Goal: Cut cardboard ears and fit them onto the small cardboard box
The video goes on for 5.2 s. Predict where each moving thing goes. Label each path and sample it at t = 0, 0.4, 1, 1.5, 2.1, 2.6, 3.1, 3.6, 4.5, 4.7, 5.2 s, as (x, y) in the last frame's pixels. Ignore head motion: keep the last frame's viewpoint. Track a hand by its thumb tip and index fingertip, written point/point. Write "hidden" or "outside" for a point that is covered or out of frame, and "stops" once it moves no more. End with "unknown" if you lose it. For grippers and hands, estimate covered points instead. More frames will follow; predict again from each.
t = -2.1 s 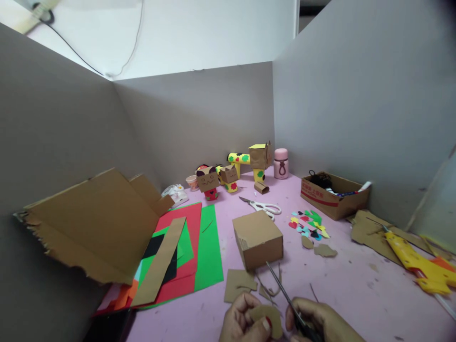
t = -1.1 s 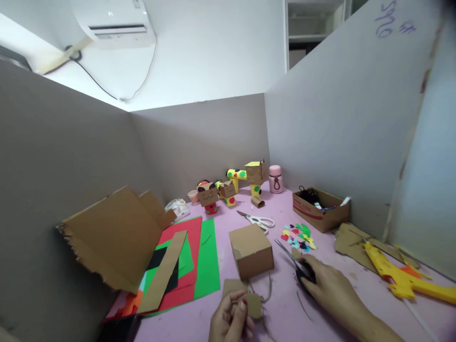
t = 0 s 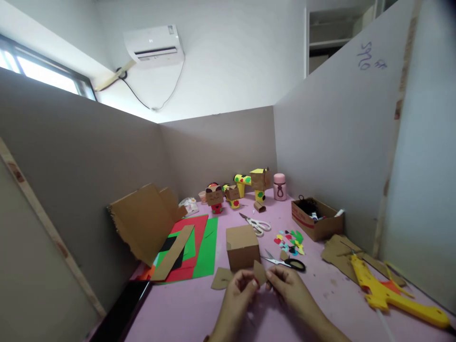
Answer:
small cardboard ear: (259, 273) (247, 235) (249, 236) (250, 237) (250, 239) (249, 239) (249, 238) (248, 238) (248, 238) (249, 235) (252, 267)
larger rounded cardboard ear: (222, 278) (222, 278) (222, 278) (222, 278) (222, 278) (226, 279) (207, 240) (232, 236) (232, 238) (227, 236) (226, 301)
left hand: (257, 275)/(256, 279) (243, 240)/(246, 246) (245, 238)/(247, 245) unknown
right hand: (263, 268)/(265, 286) (261, 271)/(264, 286) (259, 275)/(263, 291) (263, 263)/(260, 271) (253, 236)/(249, 234) (252, 236)/(249, 235) (252, 235)/(248, 234) (251, 235)/(247, 234) (251, 235)/(247, 232) (252, 232)/(249, 230) (252, 261)/(250, 267)

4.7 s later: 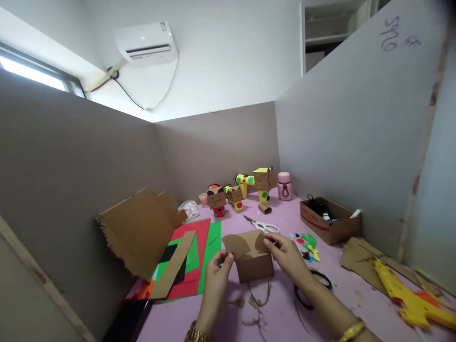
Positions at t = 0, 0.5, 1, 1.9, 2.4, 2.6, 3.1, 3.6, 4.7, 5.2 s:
black-handled scissors: (311, 284) (311, 284) (311, 284) (311, 284) (311, 284) (311, 284) (311, 284) (298, 281) (301, 273) (276, 292)
small cardboard ear: (261, 243) (269, 283) (271, 301) (261, 310) (263, 307) (263, 303) (255, 296) (253, 294) (248, 291) (247, 292)
larger rounded cardboard ear: (236, 246) (241, 326) hidden hidden hidden hidden hidden hidden hidden hidden
left hand: (235, 253)/(234, 254) (234, 324)/(236, 308) (269, 298)/(263, 304) (259, 300)/(261, 307) (263, 299)/(270, 315) (260, 295)/(269, 304) (258, 296)/(256, 304) (254, 295)/(251, 303) (255, 296)/(251, 304) (249, 290)/(253, 297)
right hand: (265, 240)/(260, 237) (269, 276)/(266, 282) (270, 290)/(273, 304) (269, 290)/(277, 313) (266, 311)/(274, 322) (266, 308)/(274, 322) (321, 280)/(308, 270) (317, 285)/(304, 271) (310, 281)/(302, 268) (273, 305)/(272, 288)

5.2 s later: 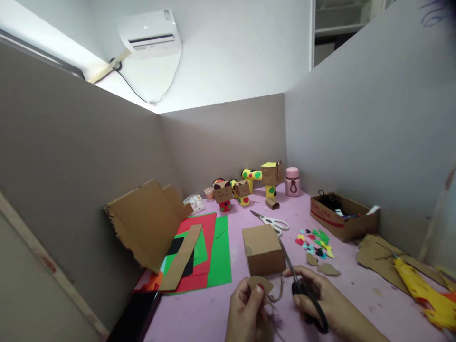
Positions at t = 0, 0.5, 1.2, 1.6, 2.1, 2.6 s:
black-handled scissors: (299, 286) (283, 306) (281, 308) (280, 309) (280, 310) hidden
right hand: (289, 300)/(286, 281) (285, 325)/(276, 319) (286, 327)/(270, 317) (286, 332)/(266, 317) (287, 331)/(265, 313) unknown

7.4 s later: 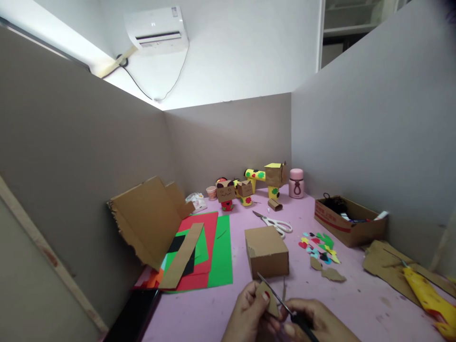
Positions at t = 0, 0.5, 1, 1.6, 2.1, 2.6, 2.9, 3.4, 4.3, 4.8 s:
black-handled scissors: (290, 313) (290, 312) (293, 312) (295, 313) (292, 314) (293, 314) (301, 292) (302, 289) (314, 271) (314, 274)
small cardboard ear: (269, 299) (268, 300) (268, 302) (267, 303) (267, 304) (267, 304) (268, 293) (281, 307) (289, 302) (279, 290)
left hand: (269, 292)/(268, 301) (268, 291)/(266, 300) (270, 292)/(269, 305) (272, 294)/(268, 301) (272, 296)/(268, 304) (272, 297)/(269, 304) (268, 290)/(263, 297) (287, 311)/(273, 316) (288, 311)/(287, 328) (279, 299)/(276, 317)
right hand: outside/(282, 333) (288, 339)/(278, 329) (288, 335)/(279, 330) (290, 337)/(283, 336) (287, 338)/(273, 324) (288, 333)/(278, 330) (285, 303)/(282, 295) (284, 303)/(284, 285) (320, 282)/(312, 265) (324, 286)/(314, 273)

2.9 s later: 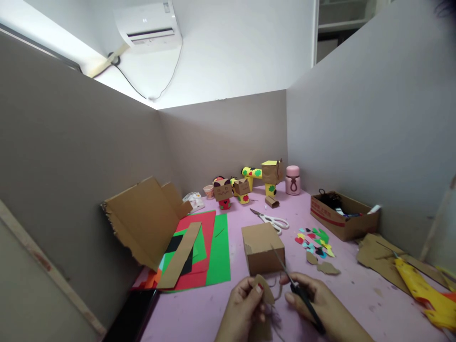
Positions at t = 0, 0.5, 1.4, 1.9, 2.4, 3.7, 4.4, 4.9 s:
black-handled scissors: (296, 286) (296, 283) (308, 266) (309, 269) (315, 273) stops
small cardboard ear: (264, 289) (277, 302) (285, 297) (275, 285) (280, 291) (279, 299) (275, 295) (274, 286)
larger rounded cardboard ear: (261, 330) (261, 330) (261, 330) (261, 330) (261, 330) (272, 299) (268, 291) (267, 283)
left hand: (264, 285)/(260, 292) (282, 305)/(269, 311) (283, 305)/(283, 322) (274, 294)/(272, 311) (279, 300)/(278, 318) (273, 291)/(276, 298) (271, 293)/(267, 281) (273, 287)/(252, 270)
right hand: (280, 298)/(278, 290) (280, 297)/(280, 281) (315, 276)/(307, 260) (319, 280)/(310, 267) (291, 283)/(290, 295) (285, 301)/(290, 310) (283, 283)/(284, 299) (279, 293)/(276, 295)

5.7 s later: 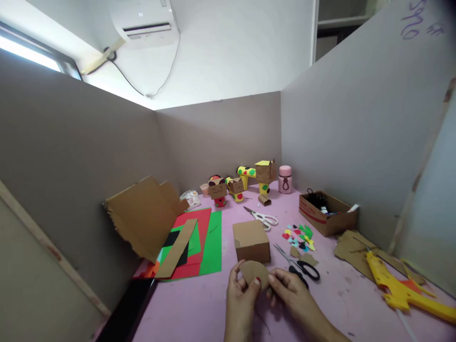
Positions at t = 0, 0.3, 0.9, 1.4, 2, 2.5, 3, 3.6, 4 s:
small cardboard ear: (259, 276) (261, 293) outside outside outside outside outside outside outside
larger rounded cardboard ear: (253, 274) (255, 291) outside outside outside outside outside outside outside
left hand: (259, 276)/(243, 262) (264, 297)/(249, 278) outside/(262, 327) outside/(267, 336) outside outside outside outside outside/(279, 328)
right hand: (266, 273)/(266, 289) (268, 292)/(272, 312) outside outside outside outside outside outside outside

